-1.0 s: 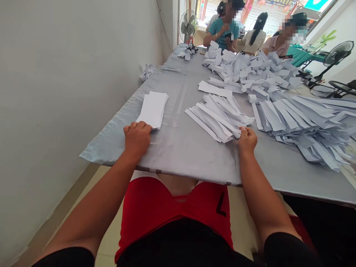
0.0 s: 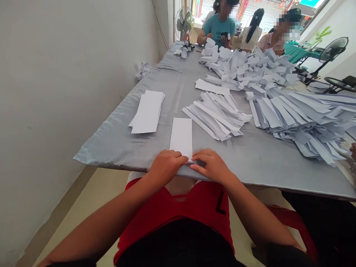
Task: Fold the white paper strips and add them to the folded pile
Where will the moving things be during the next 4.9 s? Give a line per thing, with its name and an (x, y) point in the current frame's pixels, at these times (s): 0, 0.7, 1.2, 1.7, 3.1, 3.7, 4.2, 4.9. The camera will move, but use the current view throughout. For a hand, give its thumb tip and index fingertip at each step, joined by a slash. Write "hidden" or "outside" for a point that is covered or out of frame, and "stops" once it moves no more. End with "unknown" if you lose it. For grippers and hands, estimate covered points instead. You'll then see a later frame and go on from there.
left hand: (184, 161)/(186, 162) (184, 173)/(186, 166) (184, 179)/(186, 167) (184, 179)/(187, 167) (187, 175)/(185, 159) (183, 171)/(184, 161) (174, 168)/(178, 160) (172, 164)/(175, 161)
right hand: (190, 165)/(190, 161) (190, 158)/(191, 161) (190, 159)/(191, 161) (191, 159)/(192, 161) (195, 166)/(191, 160) (186, 164)/(181, 158) (197, 163)/(190, 157) (190, 159)/(190, 154)

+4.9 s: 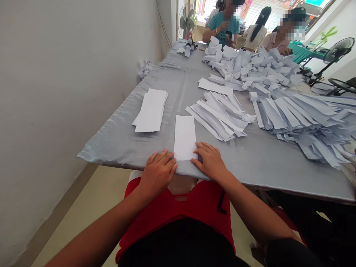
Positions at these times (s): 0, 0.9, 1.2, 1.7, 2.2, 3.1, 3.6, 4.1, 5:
white paper strip: (185, 137) (197, 157) (199, 155) (199, 152) (200, 152) (200, 152) (216, 149) (194, 153) (195, 155)
left hand: (175, 163)/(178, 160) (170, 165)/(174, 170) (178, 166)/(179, 167) (174, 158)/(174, 162) (190, 176)/(189, 161) (188, 177)/(188, 162) (186, 174)/(183, 161) (186, 176)/(186, 159) (183, 158)/(187, 146)
right hand: (192, 158)/(192, 153) (204, 161)/(199, 160) (207, 159)/(204, 160) (207, 155)/(206, 157) (206, 154)/(205, 153) (203, 169)/(202, 156) (224, 168)/(224, 156) (215, 170)/(214, 157) (202, 158)/(204, 145)

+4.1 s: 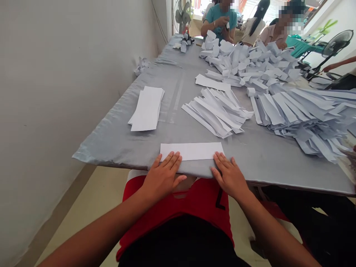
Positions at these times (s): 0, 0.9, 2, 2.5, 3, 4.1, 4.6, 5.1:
white paper strip: (192, 151) (193, 153) (192, 155) (194, 156) (194, 156) (191, 159) (191, 167) (191, 182)
left hand: (184, 175)/(183, 158) (181, 156)/(185, 144) (175, 151)/(181, 148) (186, 162)/(189, 152) (181, 160)/(185, 152) (171, 149)/(163, 137) (186, 142)/(182, 147) (185, 146)/(184, 144)
right hand: (213, 168)/(212, 155) (200, 156)/(202, 143) (202, 157)/(200, 149) (202, 157)/(198, 153) (199, 164)/(195, 154) (199, 168)/(203, 166) (191, 144)/(191, 148) (191, 145)/(189, 143)

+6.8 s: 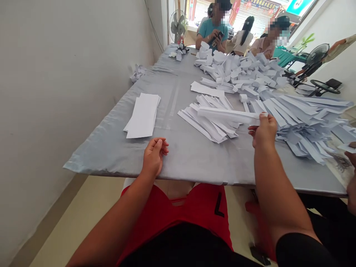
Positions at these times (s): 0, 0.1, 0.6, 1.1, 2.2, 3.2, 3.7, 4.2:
white paper strip: (231, 116) (224, 118) (218, 117) hidden hidden hidden hidden hidden
white paper strip: (143, 116) (143, 116) (143, 116) (143, 116) (143, 112) (180, 145) stops
left hand: (164, 139)/(164, 141) (164, 140)/(164, 141) (166, 141)/(167, 143) (154, 140)/(153, 135) (133, 127)/(138, 129) (181, 173)/(186, 168) (182, 183)/(185, 173) (182, 184)/(185, 173)
right hand: (260, 115)/(259, 113) (250, 116)/(252, 115) (233, 120)/(236, 119) (241, 136)/(237, 135) (229, 142)/(223, 146) (190, 162)/(188, 159) stops

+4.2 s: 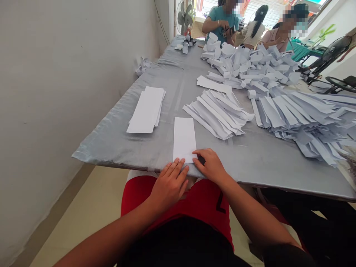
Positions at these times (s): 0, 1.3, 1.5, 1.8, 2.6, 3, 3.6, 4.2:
white paper strip: (185, 139) (185, 140) (184, 140) (184, 140) (183, 140) (182, 139) (194, 147) (191, 146)
left hand: (185, 179)/(188, 167) (179, 181)/(182, 165) (187, 182)/(189, 166) (183, 176)/(185, 166) (183, 165)/(182, 156) (178, 159)/(178, 162) (169, 150)/(171, 154) (169, 149)/(175, 144)
right hand: (194, 159)/(191, 154) (198, 170)/(191, 162) (198, 170)/(191, 163) (198, 170)/(191, 162) (192, 162)/(192, 154) (185, 163)/(184, 156) (193, 153)/(191, 151) (196, 148)/(195, 147)

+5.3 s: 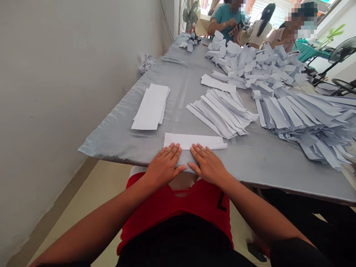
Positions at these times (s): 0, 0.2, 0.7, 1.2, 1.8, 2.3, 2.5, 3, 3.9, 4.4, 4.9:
left hand: (185, 167)/(182, 148) (182, 166)/(179, 148) (174, 163)/(174, 149) (180, 150)/(172, 150) (182, 145)/(184, 133) (181, 145)/(185, 140) (179, 148)/(186, 141) (178, 148)/(186, 141) (166, 148)/(173, 141) (167, 149)/(174, 141) (170, 149)/(175, 143)
right hand: (189, 163)/(189, 148) (201, 162)/(201, 148) (219, 161)/(219, 149) (210, 147)/(211, 142) (194, 146)/(196, 132) (194, 147)/(193, 139) (196, 147)/(192, 140) (196, 148)/(190, 141) (217, 150)/(213, 143) (190, 148)/(187, 141) (212, 150)/(213, 140)

